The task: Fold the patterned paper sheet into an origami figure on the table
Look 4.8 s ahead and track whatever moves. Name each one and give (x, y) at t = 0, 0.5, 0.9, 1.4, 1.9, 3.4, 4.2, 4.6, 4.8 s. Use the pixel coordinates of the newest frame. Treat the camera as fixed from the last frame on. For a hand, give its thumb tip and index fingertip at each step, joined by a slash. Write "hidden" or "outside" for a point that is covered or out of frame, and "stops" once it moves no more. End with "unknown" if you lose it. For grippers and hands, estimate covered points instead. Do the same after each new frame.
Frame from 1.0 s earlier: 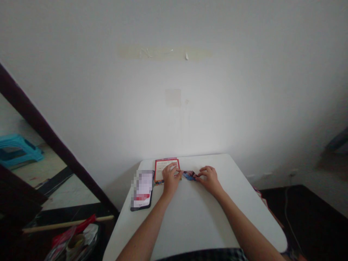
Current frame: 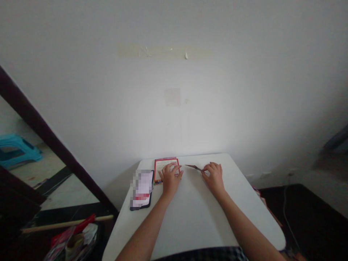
folded red and blue patterned paper: (194, 167) (190, 173) (192, 178) stops
left hand: (181, 172)/(180, 167) (186, 176)/(186, 171) (188, 180)/(189, 173) (188, 181)/(190, 175) (188, 179)/(188, 178) (190, 184)/(190, 176) (189, 181)/(189, 177) stops
right hand: (204, 172)/(203, 172) (196, 178)/(195, 179) (196, 179)/(193, 174) (196, 179)/(194, 175) (196, 179)/(194, 175) (199, 179)/(195, 178) (201, 180)/(195, 179) (199, 180)/(196, 180) (198, 179)/(197, 180)

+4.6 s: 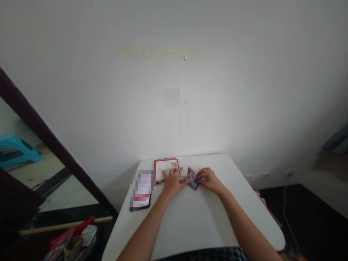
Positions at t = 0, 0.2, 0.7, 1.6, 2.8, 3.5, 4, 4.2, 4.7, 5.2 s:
right hand: (198, 181)/(196, 181) (197, 180)/(197, 181) (198, 176)/(197, 178) (197, 181)/(193, 178) (196, 176)/(194, 175) stops

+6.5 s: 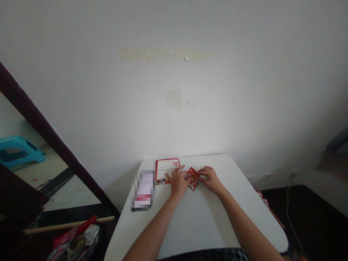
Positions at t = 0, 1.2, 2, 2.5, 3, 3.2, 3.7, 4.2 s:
left hand: (189, 178)/(189, 177) (193, 185)/(189, 176) (195, 190)/(188, 175) stops

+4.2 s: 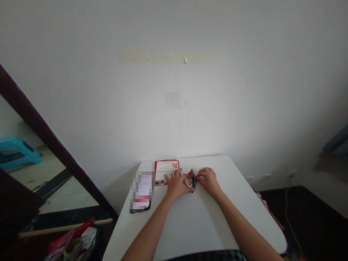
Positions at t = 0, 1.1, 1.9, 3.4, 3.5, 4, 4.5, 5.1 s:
folded red and blue patterned paper: (191, 180) (192, 185) (192, 186) (191, 188) (190, 188) (189, 188) (188, 186) (188, 183)
left hand: (194, 192)/(187, 177) (189, 177)/(189, 178) (189, 177)/(190, 175) (191, 177)/(191, 177) (190, 177)/(191, 177) (190, 177)/(190, 177) (188, 174)/(188, 174) (185, 172)/(187, 172)

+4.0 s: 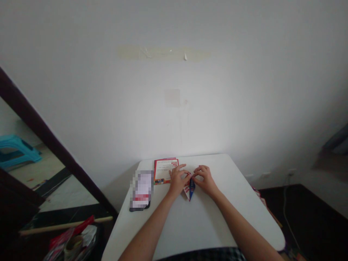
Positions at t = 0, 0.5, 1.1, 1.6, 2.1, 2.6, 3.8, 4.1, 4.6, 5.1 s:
folded red and blue patterned paper: (189, 186) (188, 184) (188, 182) (186, 182) (189, 182) (188, 182) (189, 184) (190, 180) (193, 177) (193, 178)
left hand: (190, 175)/(190, 175) (187, 172)/(188, 172) (185, 170)/(186, 170) (185, 170)/(186, 170) (189, 175)/(188, 174) (189, 174)/(188, 175) (187, 172)/(188, 171) (185, 170)/(186, 168) (185, 178)/(186, 176) (186, 177)/(187, 176)
right hand: (193, 178)/(193, 178) (193, 179)/(192, 179) (194, 179)/(193, 180) (194, 176)/(193, 177) (194, 178)/(193, 179) (193, 179)/(193, 179) (194, 180)/(193, 181) (196, 177)/(195, 177) (200, 175)/(198, 174) (198, 176)/(197, 176)

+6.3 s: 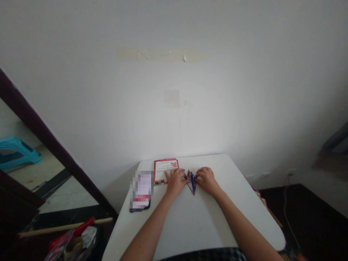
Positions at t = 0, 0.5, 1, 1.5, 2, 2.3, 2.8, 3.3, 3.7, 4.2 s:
right hand: (196, 180)/(195, 178) (196, 180)/(195, 178) (196, 180)/(195, 178) (195, 181)/(195, 178) (189, 184)/(194, 177) (191, 190)/(195, 177) (194, 196)/(195, 178) (194, 181)/(195, 177) (194, 176)/(193, 172) (193, 173)/(193, 173)

